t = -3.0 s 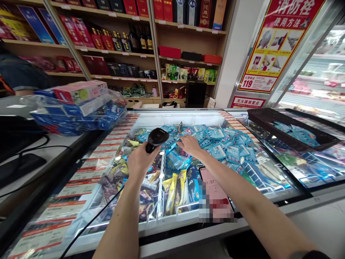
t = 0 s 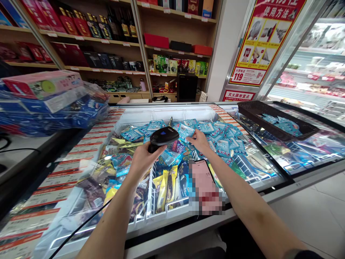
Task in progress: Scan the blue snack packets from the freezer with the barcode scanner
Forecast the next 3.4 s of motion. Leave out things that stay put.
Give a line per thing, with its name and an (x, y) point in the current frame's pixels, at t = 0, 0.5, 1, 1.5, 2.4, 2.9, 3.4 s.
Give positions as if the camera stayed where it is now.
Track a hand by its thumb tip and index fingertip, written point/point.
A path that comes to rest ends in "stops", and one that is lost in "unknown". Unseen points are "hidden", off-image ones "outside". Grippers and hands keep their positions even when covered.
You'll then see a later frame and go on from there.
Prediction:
black handheld barcode scanner: (162, 137) (159, 136) (151, 133) (158, 136) (137, 131) (116, 132) (109, 133)
blue snack packet: (186, 132) (186, 130) (194, 134) (190, 136) hidden hidden hidden
left hand: (166, 147)/(160, 151) (163, 146)/(158, 149) (155, 144)/(151, 148) (161, 146)/(155, 149) (142, 139)/(141, 143) (126, 137)/(126, 143) (119, 138)/(120, 144)
right hand: (187, 138)/(190, 136) (189, 135)/(192, 130) (200, 132)/(200, 130) (195, 134)/(195, 131) (183, 133)/(182, 129) (146, 130)/(152, 120) (134, 136)/(141, 128)

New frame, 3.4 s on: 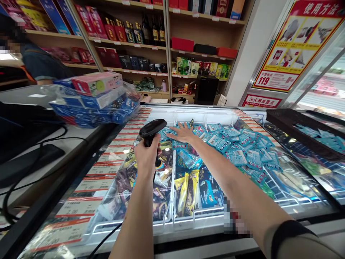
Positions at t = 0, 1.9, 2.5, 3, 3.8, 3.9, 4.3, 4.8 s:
black handheld barcode scanner: (151, 130) (171, 132) (203, 141) (212, 142) (213, 143) (212, 143) (214, 145) (215, 145)
blue snack packet: hidden (199, 150) (239, 133) (233, 137) stops
left hand: (160, 136)/(158, 142) (178, 141)/(173, 145) (208, 151)/(196, 153) (216, 153)/(205, 153) (216, 153)/(204, 152) (216, 153)/(204, 152) (218, 155)/(206, 153) (217, 156)/(206, 155)
right hand: (167, 135)/(171, 127) (200, 151)/(201, 139) (242, 138)/(242, 138) (238, 141)/(238, 142) (237, 141)/(237, 142) (237, 141)/(237, 142) (238, 140)/(238, 134) (239, 140)/(238, 131)

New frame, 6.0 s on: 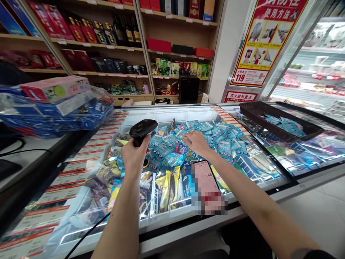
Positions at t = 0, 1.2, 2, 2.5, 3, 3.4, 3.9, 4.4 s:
black handheld barcode scanner: (142, 130) (165, 134) (172, 137) (172, 137) (163, 133) (155, 132) (151, 132) (147, 132)
blue snack packet: hidden (195, 132) (194, 133) (194, 133) (205, 131) stops
left hand: (150, 137)/(147, 141) (169, 143)/(164, 148) (176, 147)/(170, 150) (175, 146)/(170, 150) (168, 143)/(163, 147) (160, 141)/(156, 145) (157, 140)/(153, 145) (153, 141)/(150, 145)
right hand: (184, 139)/(183, 138) (198, 135)/(200, 137) (197, 136)/(199, 138) (197, 135)/(199, 138) (210, 130)/(211, 130) (215, 131)/(219, 126) (209, 132)/(210, 130) (180, 141)/(179, 136)

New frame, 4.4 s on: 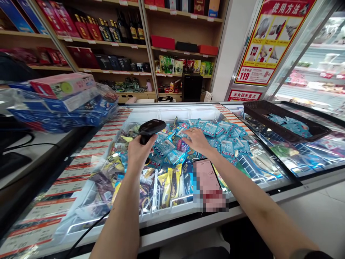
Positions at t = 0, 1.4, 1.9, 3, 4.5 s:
black handheld barcode scanner: (150, 129) (173, 134) (175, 135) (171, 133) (145, 129)
left hand: (156, 137)/(153, 141) (176, 144)/(170, 147) (178, 145)/(172, 147) (174, 143)/(169, 146) (151, 138)/(148, 142)
right hand: (182, 139)/(181, 133) (199, 132)/(200, 127) (199, 133)/(199, 128) (208, 130)/(207, 124) (182, 137)/(182, 132)

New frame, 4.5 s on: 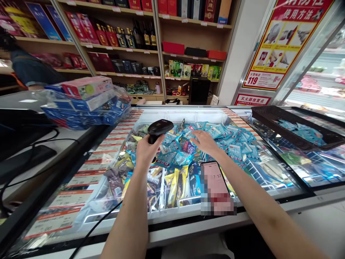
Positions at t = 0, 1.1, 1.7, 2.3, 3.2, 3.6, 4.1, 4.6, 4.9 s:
black handheld barcode scanner: (158, 129) (156, 129) (157, 129) (166, 129) (182, 134) (176, 131) (167, 128) (163, 127) (157, 127)
blue snack packet: hidden (170, 138) (173, 136) (200, 133) (201, 133) (211, 128) (221, 131) (213, 133) hidden
left hand: (163, 137)/(160, 141) (161, 137)/(158, 141) (161, 137)/(159, 141) (171, 138)/(167, 141) (185, 144)/(178, 147) (180, 140)/(176, 143) (172, 137)/(168, 139) (168, 137)/(164, 139) (163, 136)/(158, 139)
right hand: (191, 139)/(191, 133) (168, 141)/(177, 135) (175, 138)/(181, 132) (205, 133)/(206, 130) (206, 134)/(208, 135) (218, 129)/(220, 127) (225, 129)/(230, 126) (227, 126)/(226, 127) (213, 131)/(210, 131)

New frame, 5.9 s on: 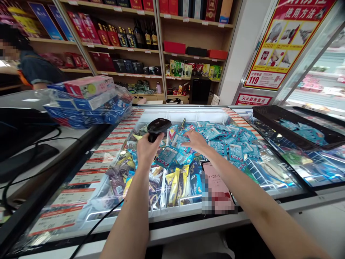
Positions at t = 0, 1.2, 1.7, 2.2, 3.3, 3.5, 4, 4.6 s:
black handheld barcode scanner: (157, 127) (178, 131) (179, 131) (173, 129) (159, 126) (149, 126) (147, 127) (144, 127)
blue snack packet: (182, 138) (204, 130) (203, 130) (207, 128) (211, 133) hidden hidden hidden
left hand: (163, 135)/(159, 140) (182, 140)/(177, 143) (183, 141)/(177, 145) (177, 138)/(174, 141) (164, 135)/(160, 139) (158, 135)/(154, 139) unknown
right hand: (182, 145)/(183, 137) (208, 133)/(211, 135) (208, 133)/(210, 136) (213, 130)/(214, 130) (223, 127)/(223, 127) (209, 132)/(207, 133) (168, 154)/(178, 151) (169, 159)/(173, 145)

